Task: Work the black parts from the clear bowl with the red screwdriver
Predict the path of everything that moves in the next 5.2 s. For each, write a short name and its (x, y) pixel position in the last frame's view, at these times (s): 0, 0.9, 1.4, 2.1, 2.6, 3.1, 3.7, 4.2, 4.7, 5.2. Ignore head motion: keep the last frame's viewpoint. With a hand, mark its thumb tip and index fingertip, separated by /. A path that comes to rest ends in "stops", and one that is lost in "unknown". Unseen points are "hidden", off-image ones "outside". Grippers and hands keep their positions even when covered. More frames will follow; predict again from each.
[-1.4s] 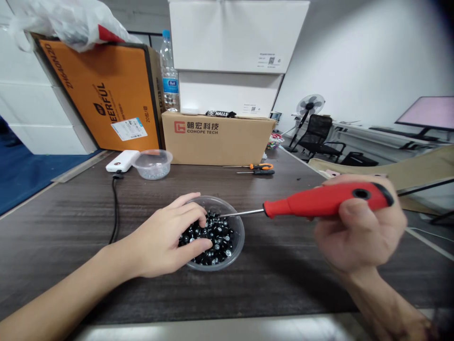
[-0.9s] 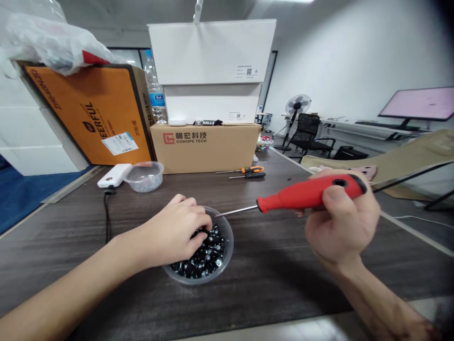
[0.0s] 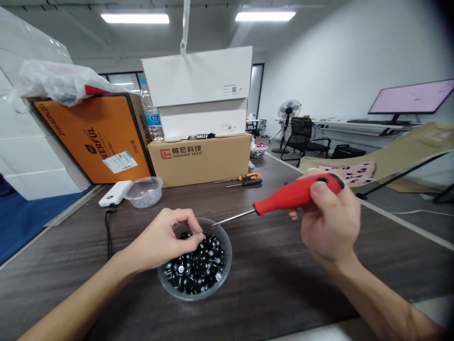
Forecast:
red-handled screwdriver: (282, 198) (259, 200) (255, 201) (253, 203) (252, 202) (256, 203) (254, 203) (254, 203) (247, 203) (242, 202)
small black screw-like part: (203, 235) (187, 224) (184, 225) (185, 225) (183, 226) (184, 227) (184, 228) (185, 229) (180, 226) (178, 225)
left hand: (201, 235)/(200, 237) (188, 229)/(188, 223) (187, 229)/(187, 223) (187, 229)/(187, 223) (185, 229)/(185, 224) (185, 232)/(186, 225) (185, 231)/(186, 226) (185, 232)/(186, 227) (182, 228)/(184, 225) (180, 227)/(181, 224)
right hand: (310, 182)/(305, 180) (279, 186)/(275, 182) (279, 188)/(275, 185) (278, 188)/(273, 184) (276, 190)/(273, 185) (279, 190)/(282, 185) (277, 190)/(281, 185) (275, 191)/(278, 185) (267, 185)/(269, 192) (265, 188)/(263, 190)

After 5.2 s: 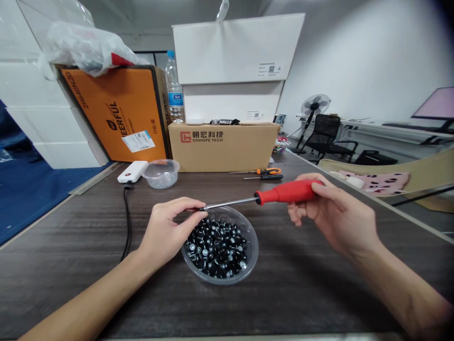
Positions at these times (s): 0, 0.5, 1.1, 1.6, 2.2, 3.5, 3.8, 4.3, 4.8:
right hand: (309, 182)/(302, 185) (298, 181)/(298, 189) (296, 178)/(293, 194) (298, 176)/(289, 192) (296, 181)/(290, 187) (304, 180)/(306, 184) (308, 180)/(310, 182) (309, 181)/(309, 184) (309, 182)/(308, 185)

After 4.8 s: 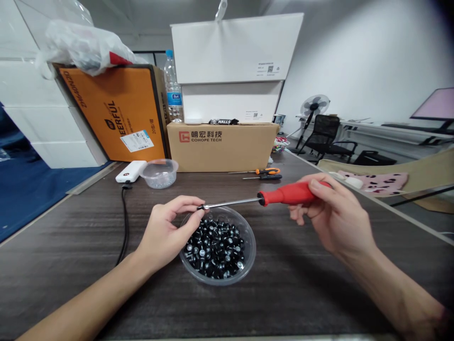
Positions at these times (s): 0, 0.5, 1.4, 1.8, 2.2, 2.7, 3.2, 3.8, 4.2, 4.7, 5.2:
red-handled screwdriver: (279, 195) (277, 194) (273, 192) (269, 193) (266, 194) (271, 196) stops
right hand: (306, 182)/(306, 185) (305, 181)/(303, 184) (299, 181)/(292, 186) (298, 178)/(288, 187) (290, 182)/(282, 193) (295, 180)/(288, 188) (293, 180)/(289, 193) (293, 183)/(289, 190) (292, 183)/(290, 190) stops

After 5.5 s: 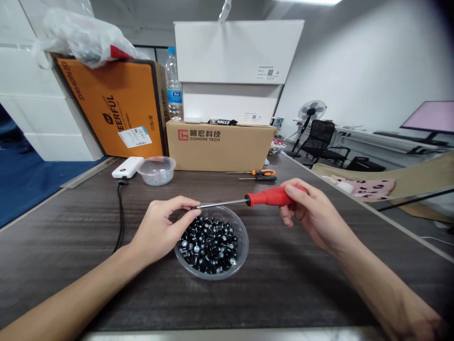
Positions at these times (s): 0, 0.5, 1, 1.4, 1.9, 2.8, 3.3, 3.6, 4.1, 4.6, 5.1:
red-handled screwdriver: (263, 197) (264, 198) (268, 196) (280, 200) (281, 207) (277, 207) (284, 204) (291, 202) (287, 201) stops
small black screw-like part: hidden hidden hidden hidden hidden hidden (212, 237) (213, 237) (212, 236) (213, 233) (211, 228)
left hand: (199, 211)/(201, 208) (198, 211)/(201, 209) (199, 214)/(203, 208) (197, 220)/(204, 222) (193, 240)/(194, 252) (199, 257)/(212, 258) (208, 236)/(210, 239) (213, 239)/(213, 237) (214, 240)/(217, 235) (210, 234)/(218, 232) (211, 231)/(215, 228)
right hand: (284, 185)/(282, 192) (282, 186)/(283, 191) (286, 184)/(288, 189) (298, 181)/(300, 187) (296, 182)/(299, 190) (291, 184)/(294, 190) (301, 181)/(303, 189) (316, 178)/(308, 186) (315, 180)/(304, 185) stops

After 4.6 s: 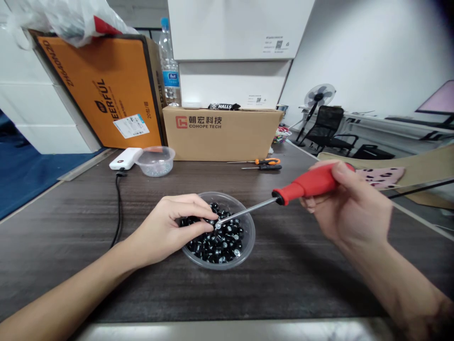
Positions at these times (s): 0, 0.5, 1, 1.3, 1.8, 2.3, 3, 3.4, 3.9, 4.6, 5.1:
red-handled screwdriver: (296, 189) (295, 187) (299, 189) (294, 187) (290, 188) (295, 188) (293, 190) (296, 188) (299, 187) (308, 190) (314, 189)
small black screw-like part: (216, 224) (213, 219) (213, 218) (211, 217) (210, 214) (209, 213) (212, 217) (210, 217) (207, 215) (204, 211) (205, 206)
left hand: (212, 225)/(220, 223) (213, 222)/(218, 219) (212, 221)/(214, 218) (210, 218)/(212, 217) (210, 215)/(212, 215) (205, 213)/(211, 213) (206, 217)/(215, 216) (210, 220)/(214, 216) (211, 220)/(210, 217) (206, 214)/(208, 207) (205, 208)/(207, 202)
right hand: (331, 165)/(317, 171) (332, 166)/(318, 169) (342, 174)/(328, 170) (325, 170)/(323, 168) (313, 162)/(324, 179) (320, 158)/(327, 176) (315, 162)/(326, 177) (321, 160)/(326, 177) (341, 168)/(333, 168) (350, 180)/(348, 168) (356, 184)/(355, 167)

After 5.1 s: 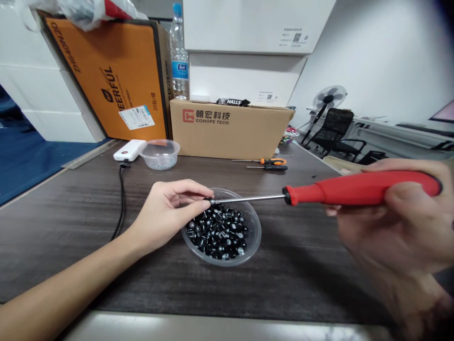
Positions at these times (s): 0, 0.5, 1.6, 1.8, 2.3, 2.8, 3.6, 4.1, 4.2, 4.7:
red-handled screwdriver: (328, 191) (323, 185) (315, 187) (312, 187) (328, 177) (317, 182) (308, 187) (306, 186) (304, 184) (279, 183)
small black screw-like part: (211, 202) (210, 198) (207, 194) (204, 193) (197, 196) (200, 194) (205, 198) (207, 195) (207, 193) (202, 192)
left hand: (211, 204)/(213, 198) (213, 207)/(214, 193) (213, 202)/(210, 190) (213, 203)/(209, 188) (212, 204)/(204, 195) (211, 203)/(204, 189) (215, 208)/(207, 195) (209, 194)/(211, 190) (209, 193)/(211, 188) (207, 195)/(205, 190)
right hand: (377, 188)/(378, 169) (376, 177)/(367, 167) (365, 184)/(370, 168) (360, 187)/(371, 170) (382, 176)/(383, 164) (368, 178)/(367, 167) (356, 183)/(358, 170) (353, 180)/(356, 168) (350, 178)/(351, 168) (312, 173)/(306, 182)

